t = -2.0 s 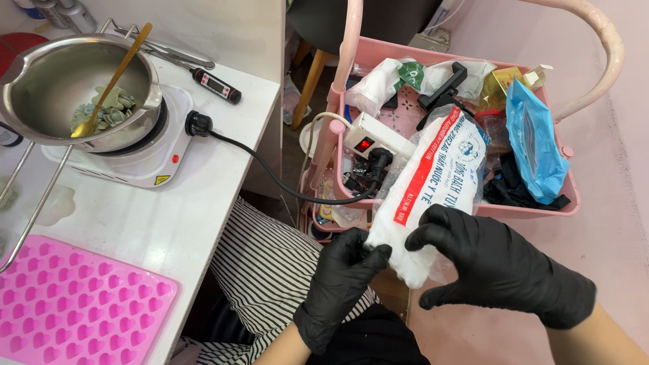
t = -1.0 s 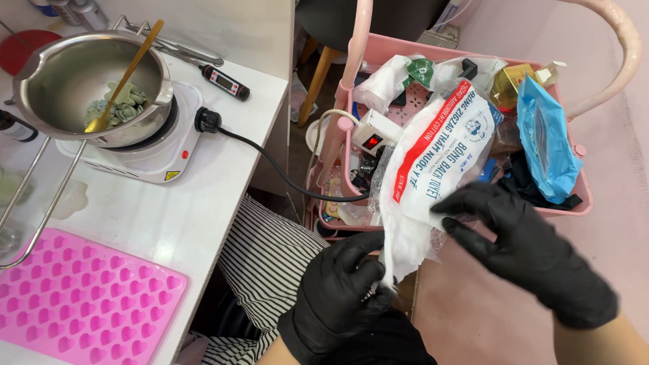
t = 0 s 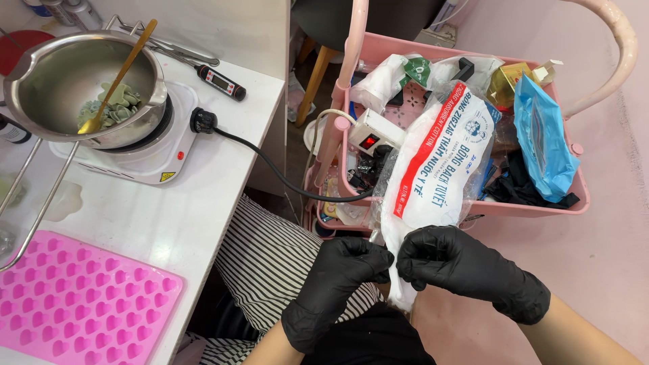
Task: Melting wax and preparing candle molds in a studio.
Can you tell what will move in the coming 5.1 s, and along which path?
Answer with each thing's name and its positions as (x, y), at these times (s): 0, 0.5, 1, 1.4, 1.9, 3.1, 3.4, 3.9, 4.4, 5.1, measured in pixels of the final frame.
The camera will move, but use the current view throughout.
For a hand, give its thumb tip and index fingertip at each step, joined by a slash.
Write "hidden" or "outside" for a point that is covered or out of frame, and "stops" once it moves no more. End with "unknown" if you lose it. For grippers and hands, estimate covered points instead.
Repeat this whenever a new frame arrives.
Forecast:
plastic bag of white cotton with red stripe: (436, 177) (436, 179) (435, 178) (431, 176) (428, 166) (435, 157) (434, 157) (428, 157) (457, 155) (422, 77)
small white cotton sheet: hidden hidden hidden hidden hidden (359, 257) (360, 268) (290, 289) (257, 275) (109, 282)
left hand: (383, 257)/(389, 259) (391, 266)/(395, 261) (383, 253)/(383, 258) (355, 243)/(343, 229) (367, 236)/(365, 226) (368, 262)/(365, 261) (366, 271)/(373, 266) (297, 290)/(302, 289) (258, 258)/(260, 252) (111, 298)/(91, 282)
right hand: (409, 272)/(404, 266) (406, 272)/(407, 264) (415, 264)/(419, 266) (427, 229)/(419, 223) (391, 208)/(376, 190) (358, 208)/(359, 193) (356, 209)/(357, 191) (374, 239)/(346, 184) (391, 204)/(385, 203) (418, 70)/(420, 39)

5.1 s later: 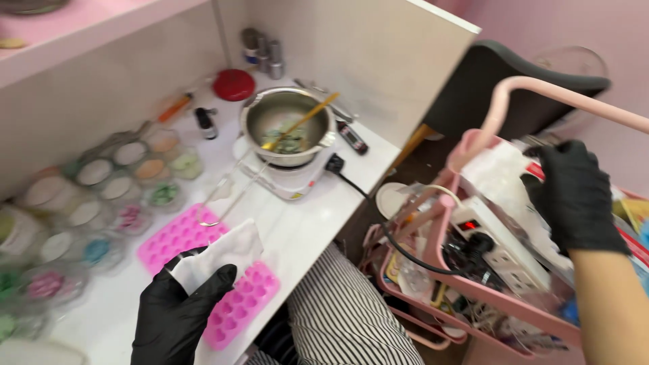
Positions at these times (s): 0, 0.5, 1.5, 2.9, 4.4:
plastic bag of white cotton with red stripe: (527, 188) (475, 196) hidden hidden hidden
small white cotton sheet: (221, 259) (194, 266) (94, 349) stops
pink silicone heart mold: (208, 274) (208, 274) (199, 298) (245, 283) (219, 260)
left hand: (226, 272)/(215, 253) (170, 282)/(166, 257) outside/(120, 342) (163, 261)/(160, 251) (148, 354)/(117, 333)
right hand: (525, 181)/(535, 155) (460, 188)/(462, 165) (233, 278)/(233, 259) (296, 288)/(310, 283) (240, 237)/(250, 227)

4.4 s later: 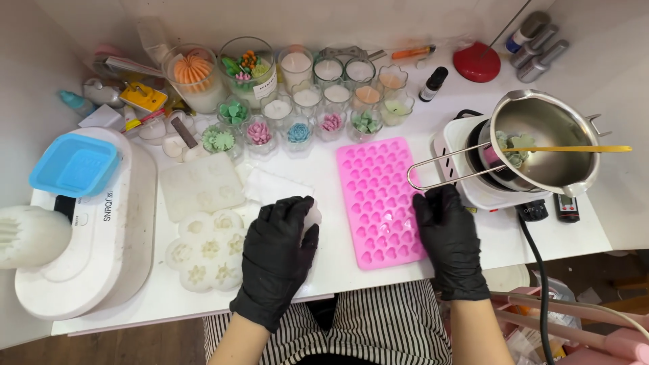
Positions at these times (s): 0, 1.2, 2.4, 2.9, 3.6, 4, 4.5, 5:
pink silicone heart mold: (383, 203) (379, 216) stops
pale green candle in flower-shaped glass: (396, 107) (396, 107) (396, 107) (409, 113) (332, 169) (316, 192) (324, 198) (323, 201)
left hand: (312, 230)/(308, 199) (320, 223)/(285, 187) (400, 138)/(394, 96) (412, 130)/(412, 115) (345, 199)/(258, 123) (321, 221)/(223, 163) (328, 219)/(248, 193) (319, 240)/(297, 204)
right hand: (415, 200)/(427, 199) (426, 235)/(429, 228) (416, 236)/(419, 224) (415, 236)/(419, 224) (422, 231)/(422, 222) (420, 231)/(423, 221) (422, 232)/(424, 223) (416, 233)/(418, 223)

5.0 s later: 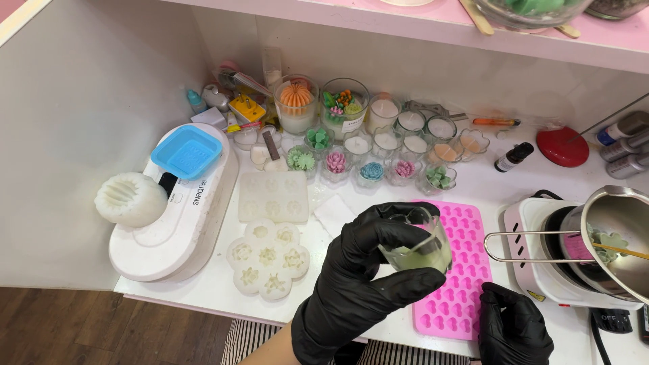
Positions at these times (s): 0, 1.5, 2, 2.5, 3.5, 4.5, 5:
pale green candle in flower-shaped glass: (416, 246) (444, 267) (457, 281) (456, 287) (466, 306) (445, 286) (443, 286)
left hand: (437, 288)/(420, 247) (466, 310)/(442, 253) (473, 330)/(456, 274) (477, 339)/(460, 284) (471, 340)/(464, 276) (470, 342)/(445, 238) (465, 337)/(423, 220)

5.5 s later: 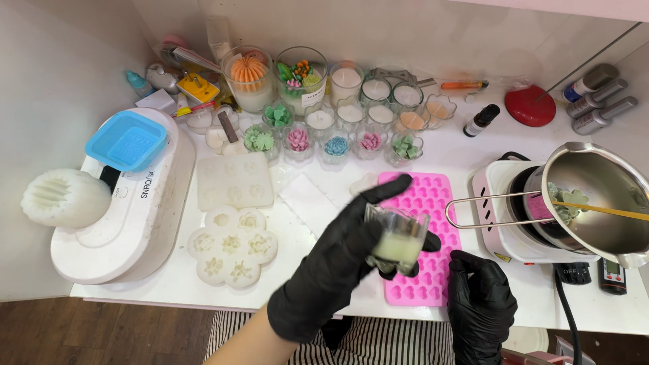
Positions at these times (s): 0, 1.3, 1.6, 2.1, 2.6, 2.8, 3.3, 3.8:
pale green candle in flower-shaped glass: (396, 240) (370, 261) (387, 267) (405, 263) (468, 295) (499, 320) (507, 331) (456, 286)
left hand: (371, 222)/(406, 185) (367, 207)/(428, 243) (396, 215)/(443, 238) (434, 303)/(450, 246) (514, 350)/(546, 292) (540, 358)/(604, 329) outside/(609, 357) (499, 335)/(518, 270)
right hand: (455, 270)/(460, 259) (455, 266)/(461, 255) (464, 269)/(467, 256) (507, 312)/(517, 295) (540, 343)/(555, 329) outside outside outside

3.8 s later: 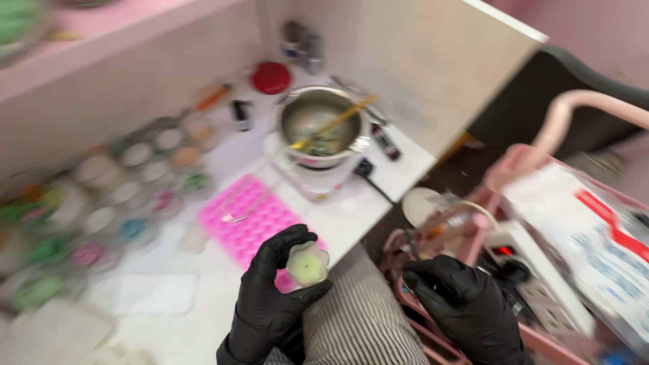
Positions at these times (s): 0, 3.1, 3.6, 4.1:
pale green candle in flower-shaped glass: (306, 265) outside stops
left hand: (327, 285)/(301, 232) outside outside outside
right hand: (416, 288)/(414, 268) (239, 270)/(235, 258) unknown

